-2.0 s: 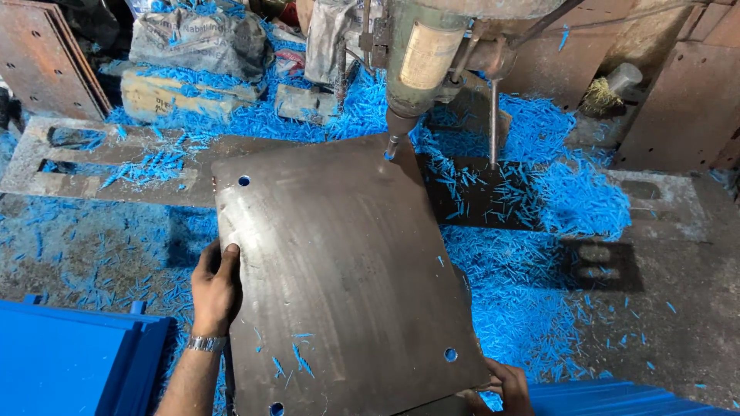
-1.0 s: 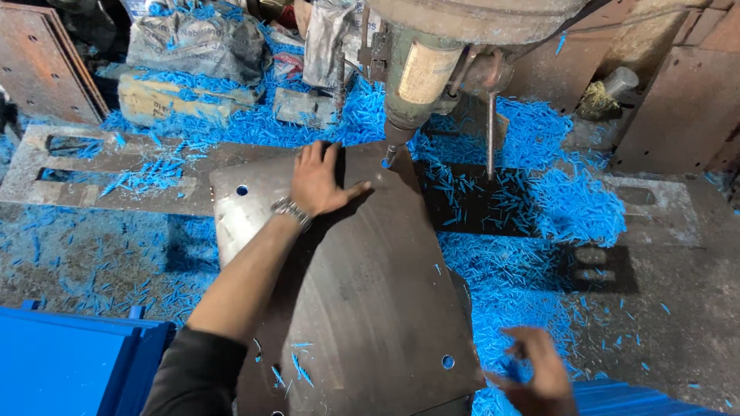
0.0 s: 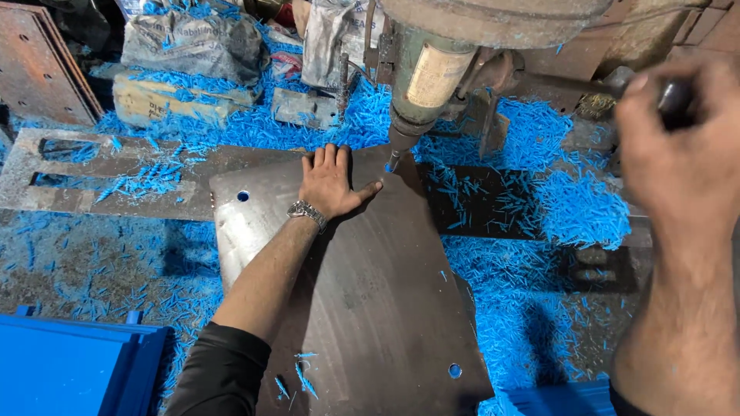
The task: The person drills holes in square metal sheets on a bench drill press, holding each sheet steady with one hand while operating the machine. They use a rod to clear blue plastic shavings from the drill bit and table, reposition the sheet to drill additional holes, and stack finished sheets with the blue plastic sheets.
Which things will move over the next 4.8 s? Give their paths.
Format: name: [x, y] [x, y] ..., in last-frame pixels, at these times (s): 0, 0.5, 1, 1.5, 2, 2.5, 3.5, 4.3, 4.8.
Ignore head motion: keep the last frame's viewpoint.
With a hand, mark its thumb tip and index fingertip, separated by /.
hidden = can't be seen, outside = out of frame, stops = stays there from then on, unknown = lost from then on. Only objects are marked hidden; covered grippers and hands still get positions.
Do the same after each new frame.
drill press feed handle: [590, 92] [561, 135] [539, 147] [534, 151] [526, 152] [521, 145] [514, 128] [507, 129] [507, 129]
right hand: [647, 82]/[655, 77] [583, 177]/[597, 166] [549, 201]/[565, 191] [540, 207]/[555, 195] [531, 209]/[543, 199] [524, 211]/[539, 209] [510, 154]/[513, 161] [504, 158]/[502, 156] [500, 157]/[499, 156]

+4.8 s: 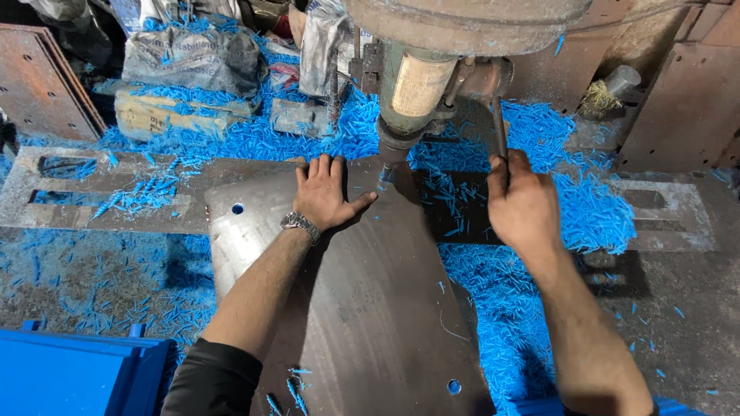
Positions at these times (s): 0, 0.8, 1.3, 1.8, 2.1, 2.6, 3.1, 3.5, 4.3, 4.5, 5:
drill press feed handle: [501, 136] [494, 138] [491, 134] [487, 135] [484, 136] [480, 139] [478, 137] [477, 135] [475, 129] stops
right hand: [492, 165]/[491, 164] [486, 166]/[481, 163] [484, 164]/[478, 162] [480, 163]/[471, 162] [475, 159]/[467, 161] [465, 154]/[465, 169] [458, 153]/[460, 171] [456, 146]/[459, 162] [452, 136]/[458, 144] [451, 132]/[459, 140] [451, 128]/[453, 140]

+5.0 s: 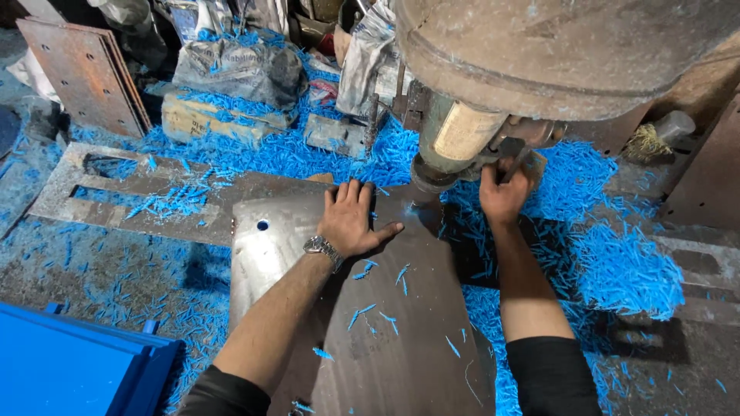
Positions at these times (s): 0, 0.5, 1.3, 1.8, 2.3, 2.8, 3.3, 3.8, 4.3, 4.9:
square metal template sheet: [361, 324] [360, 325] [366, 320] [367, 323] [366, 323] [365, 324] [363, 319] [363, 326] [361, 333] [336, 366]
drill press feed handle: [515, 162] [512, 156] [514, 151] [510, 149] hidden hidden hidden [524, 168] [541, 195] [553, 204]
left hand: [398, 229]/[369, 188] [398, 229]/[371, 189] [403, 231]/[376, 189] [404, 234]/[376, 192] [401, 233]/[375, 192] [402, 233]/[376, 191] [405, 233]/[376, 192] [405, 238]/[375, 195] [406, 234]/[372, 193] [387, 264]/[357, 224]
right hand: [491, 164]/[491, 176] [499, 163]/[494, 177] [488, 153]/[493, 158] [495, 143]/[494, 146] [505, 142]/[504, 143] [540, 124]/[526, 130] [514, 127]/[505, 125] [491, 175]/[500, 169] [601, 189]/[659, 124] [429, 413]/[438, 376]

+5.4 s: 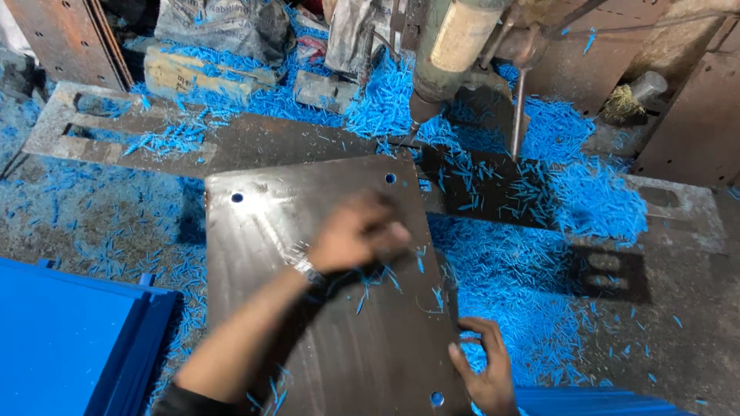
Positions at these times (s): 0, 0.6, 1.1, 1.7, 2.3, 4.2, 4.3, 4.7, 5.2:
square metal template sheet: [327, 295] [356, 291] [364, 299] [367, 314] [362, 329] hidden outside [637, 300] [558, 320]
left hand: [394, 239]/[388, 228] [239, 205]/[206, 203] [211, 303]/[182, 317] [232, 224]/[250, 219] [218, 315]/[208, 324] [573, 349]/[549, 331] [502, 347]/[498, 335] [349, 314]/[348, 313] [288, 307]/[297, 314]
right hand: [450, 355]/[459, 326] [498, 353]/[513, 316] [498, 252]/[485, 264] [504, 255]/[502, 265] [508, 319]/[511, 326] unknown

